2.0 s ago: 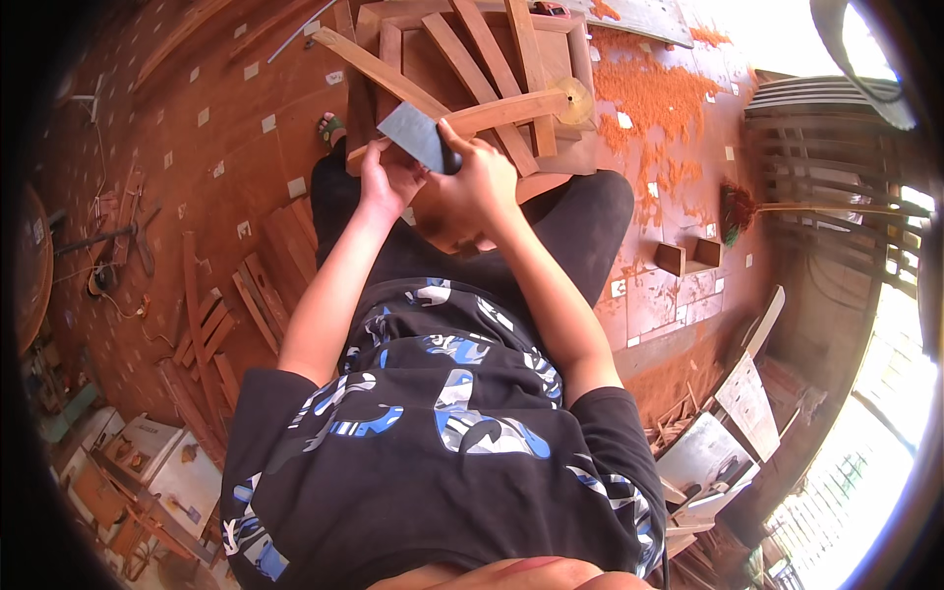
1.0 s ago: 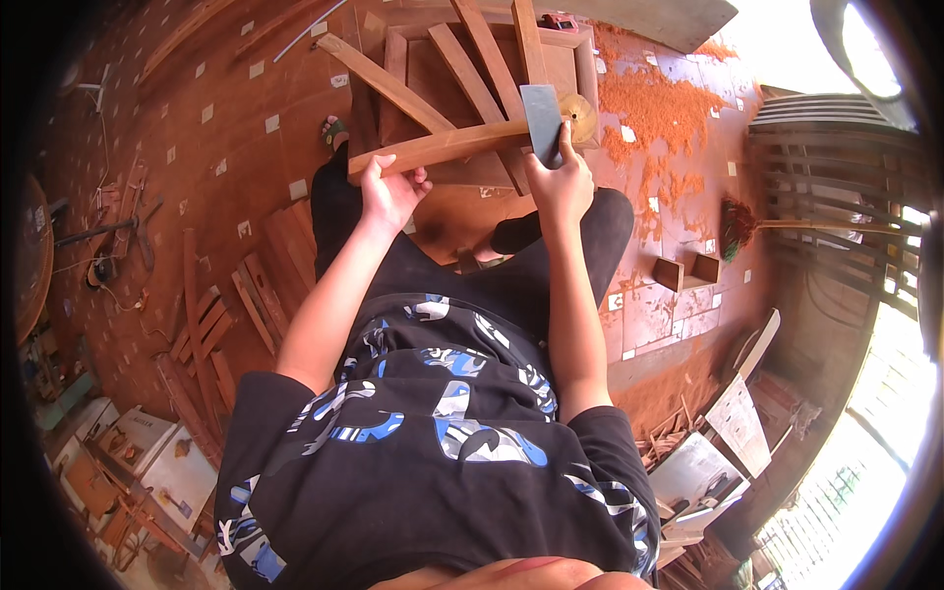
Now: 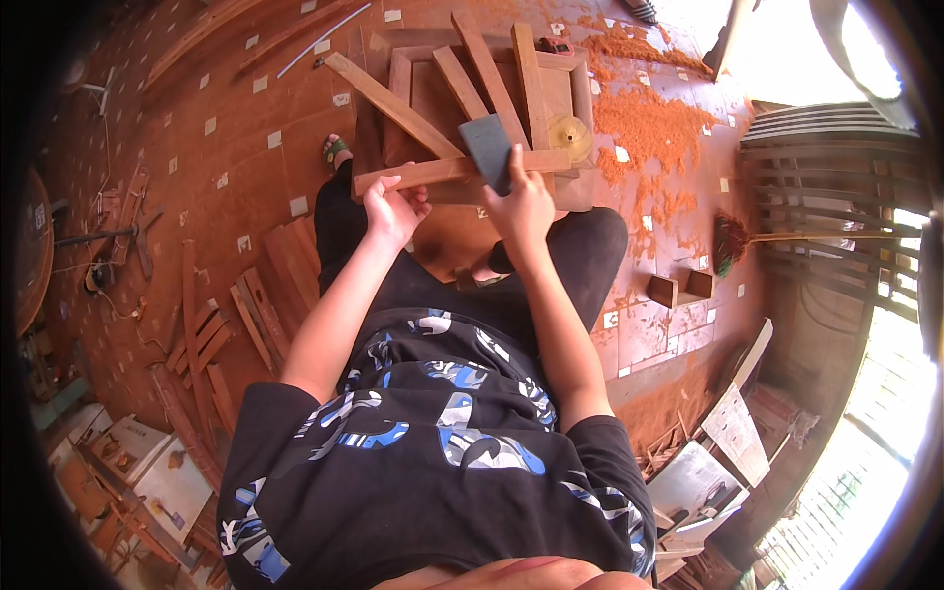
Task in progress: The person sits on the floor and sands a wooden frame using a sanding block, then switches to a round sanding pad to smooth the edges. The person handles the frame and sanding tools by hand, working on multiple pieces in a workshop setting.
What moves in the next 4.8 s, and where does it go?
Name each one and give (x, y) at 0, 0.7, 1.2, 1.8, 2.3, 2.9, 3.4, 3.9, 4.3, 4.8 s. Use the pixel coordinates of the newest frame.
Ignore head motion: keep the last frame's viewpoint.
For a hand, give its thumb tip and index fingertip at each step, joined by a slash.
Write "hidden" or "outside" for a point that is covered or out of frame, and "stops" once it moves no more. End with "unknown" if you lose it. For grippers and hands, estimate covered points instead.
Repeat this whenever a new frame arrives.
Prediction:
flat rectangular metal scraper: (490, 152) (533, 143) (522, 149) (482, 158) (424, 186) (461, 175) (539, 159) (500, 155) (429, 176) (517, 151)
curved wooden slat: (459, 168) (453, 165) (451, 170) (459, 171) (470, 172) (462, 171) (463, 168) (464, 168) (479, 169) (474, 160)
left hand: (395, 177)/(412, 166) (394, 172)/(413, 160) (393, 175)/(413, 166) (395, 173)/(416, 164) (392, 169)/(411, 163) (393, 168)/(415, 163) (390, 163)/(417, 162) (371, 158)/(418, 174) (377, 167)/(418, 171) (389, 164)/(431, 175)
right hand: (485, 189)/(518, 146) (522, 176)/(561, 143) (515, 183)/(542, 153) (486, 195)/(506, 158) (441, 223)/(445, 169) (469, 214)/(487, 165) (526, 189)/(562, 164) (504, 190)/(529, 155) (445, 211)/(456, 163) (510, 183)/(542, 156)

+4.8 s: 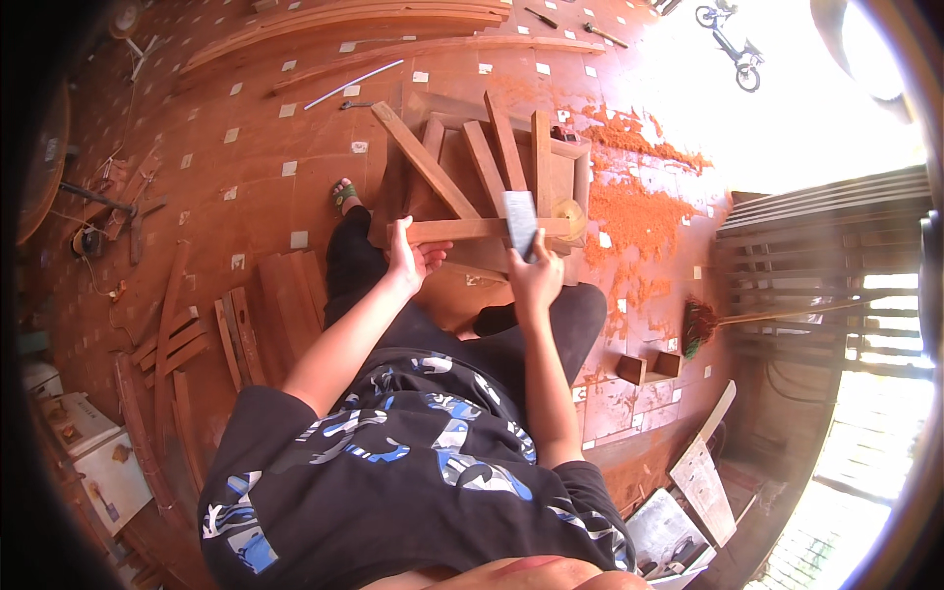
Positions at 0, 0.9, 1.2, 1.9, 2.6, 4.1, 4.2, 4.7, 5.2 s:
flat rectangular metal scraper: (521, 224) (435, 234) (516, 220) (512, 219) (506, 222) (465, 230) (499, 225) (452, 236) (537, 226)
left hand: (407, 216)/(440, 234) (397, 211)/(433, 222) (404, 209)/(439, 232) (406, 211)/(438, 231) (410, 218)/(433, 223) (397, 224)/(416, 222) stops
right hand: (510, 252)/(542, 232) (441, 270)/(462, 230) (509, 249)/(538, 225) (510, 249)/(535, 225) (503, 255)/(531, 223) (474, 262)/(491, 221) (501, 256)/(524, 225) (457, 270)/(474, 237) (525, 254)/(537, 257)

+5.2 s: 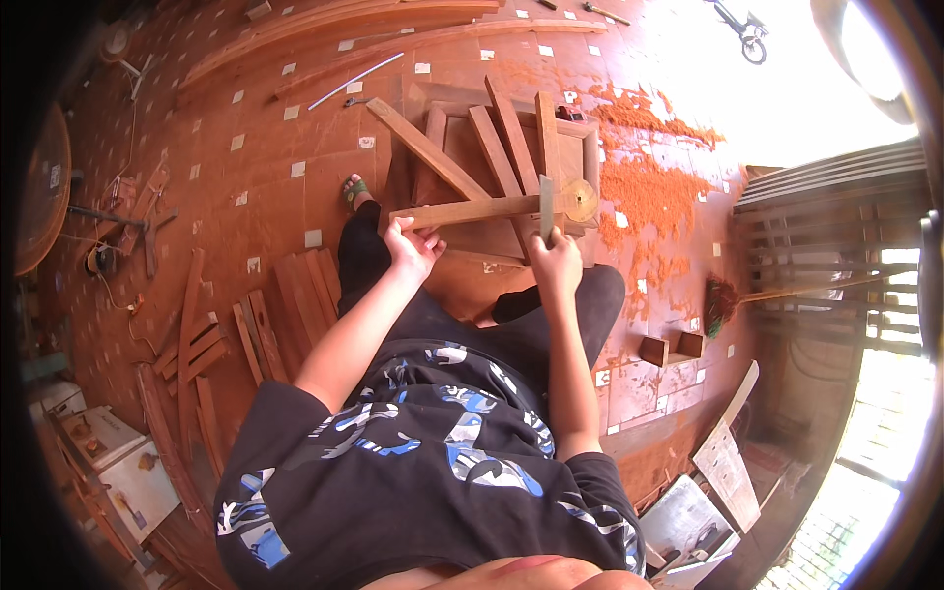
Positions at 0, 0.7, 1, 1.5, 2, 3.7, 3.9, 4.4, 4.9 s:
flat rectangular metal scraper: (546, 209) (563, 211) (462, 225) (555, 210) (527, 213) (483, 215) (460, 225) (487, 214) (538, 205)
right hand: (535, 238)/(547, 241) (541, 230)/(550, 233) (462, 263)/(484, 233) (536, 235)/(550, 240) (521, 235)/(526, 243) (482, 247)/(506, 247) (469, 253)/(489, 245) (486, 247)/(510, 244) (530, 234)/(545, 239)

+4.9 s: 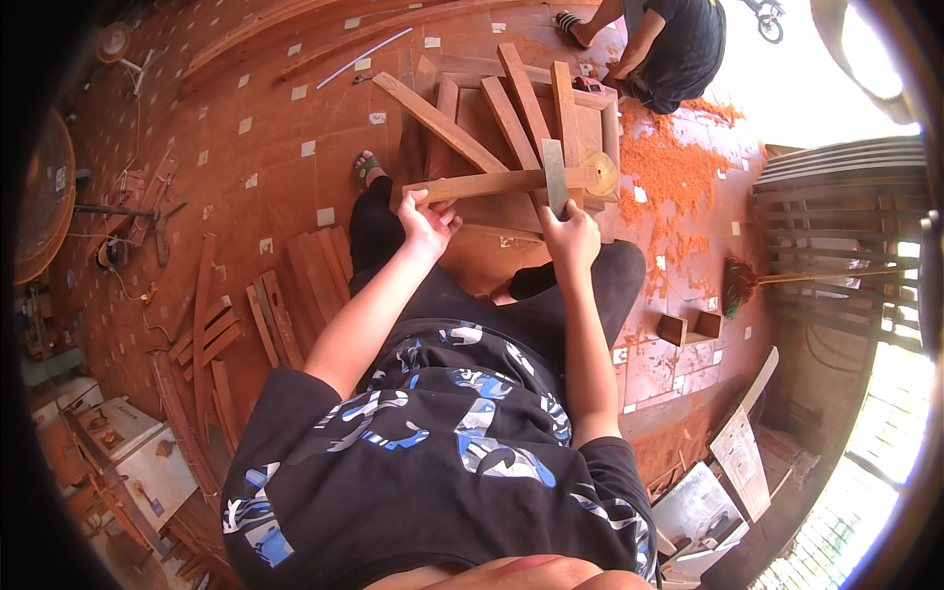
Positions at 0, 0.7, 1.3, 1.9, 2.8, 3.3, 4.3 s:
flat rectangular metal scraper: (555, 176) (567, 176) (523, 181) (479, 195) (548, 176) (466, 200) (568, 177)
right hand: (546, 206)/(561, 211) (556, 206)/(566, 220) (529, 214)/(542, 214) (492, 226)/(511, 199) (542, 211)/(562, 197) (477, 234)/(492, 210) (557, 208)/(573, 217)

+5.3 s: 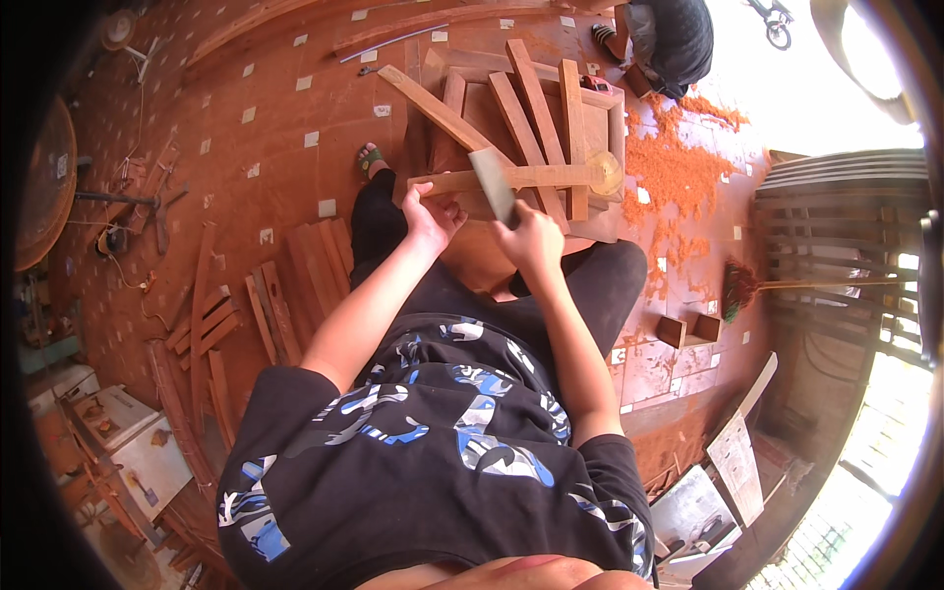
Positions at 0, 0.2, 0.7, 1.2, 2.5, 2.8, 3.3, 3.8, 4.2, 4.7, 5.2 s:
flat rectangular metal scraper: (494, 186) (496, 184) (482, 189) (554, 178) (555, 175) (544, 176) (569, 171) (478, 191) (573, 184) (507, 178) (510, 192)
right hand: (498, 222)/(519, 219) (511, 217)/(523, 207) (490, 225)/(512, 213) (538, 211)/(558, 217) (551, 206)/(566, 213) (532, 212)/(551, 218) (564, 201)/(574, 200) (489, 224)/(495, 217) (568, 203)/(568, 214) (519, 211)/(520, 206) (495, 232)/(491, 238)

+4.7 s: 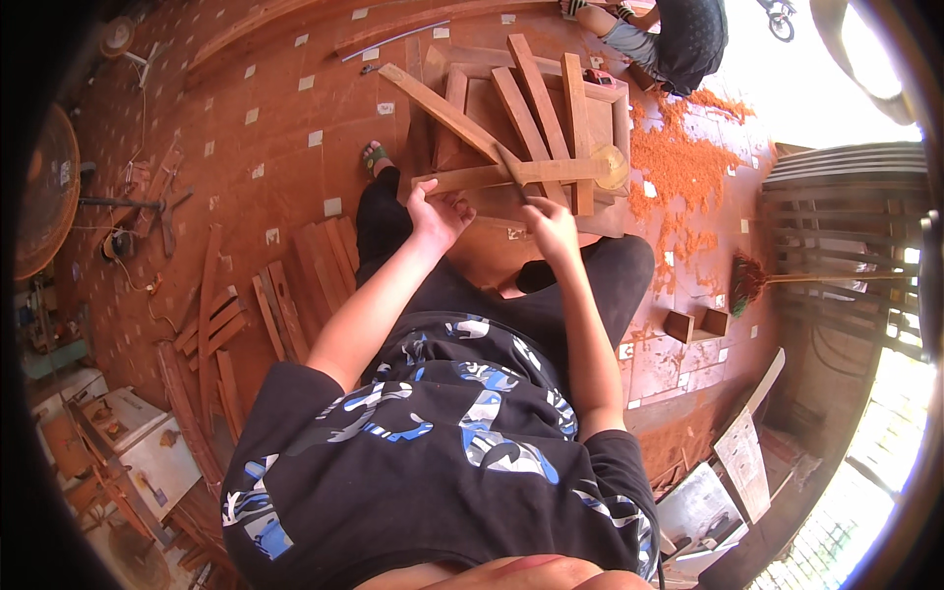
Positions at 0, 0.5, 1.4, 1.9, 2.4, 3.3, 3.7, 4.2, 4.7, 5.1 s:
flat rectangular metal scraper: (512, 174) (514, 187) (488, 178) (606, 170) (534, 172) (591, 160) (497, 161) (606, 169) (481, 185) (591, 163)
right hand: (524, 206)/(525, 202) (500, 228)/(497, 235) (500, 202)/(500, 215) (590, 189)/(585, 201) (562, 187)/(558, 201) (596, 185)/(595, 203) (507, 197)/(521, 207) (606, 188)/(604, 208) (508, 201)/(520, 211) (580, 189)/(584, 206)

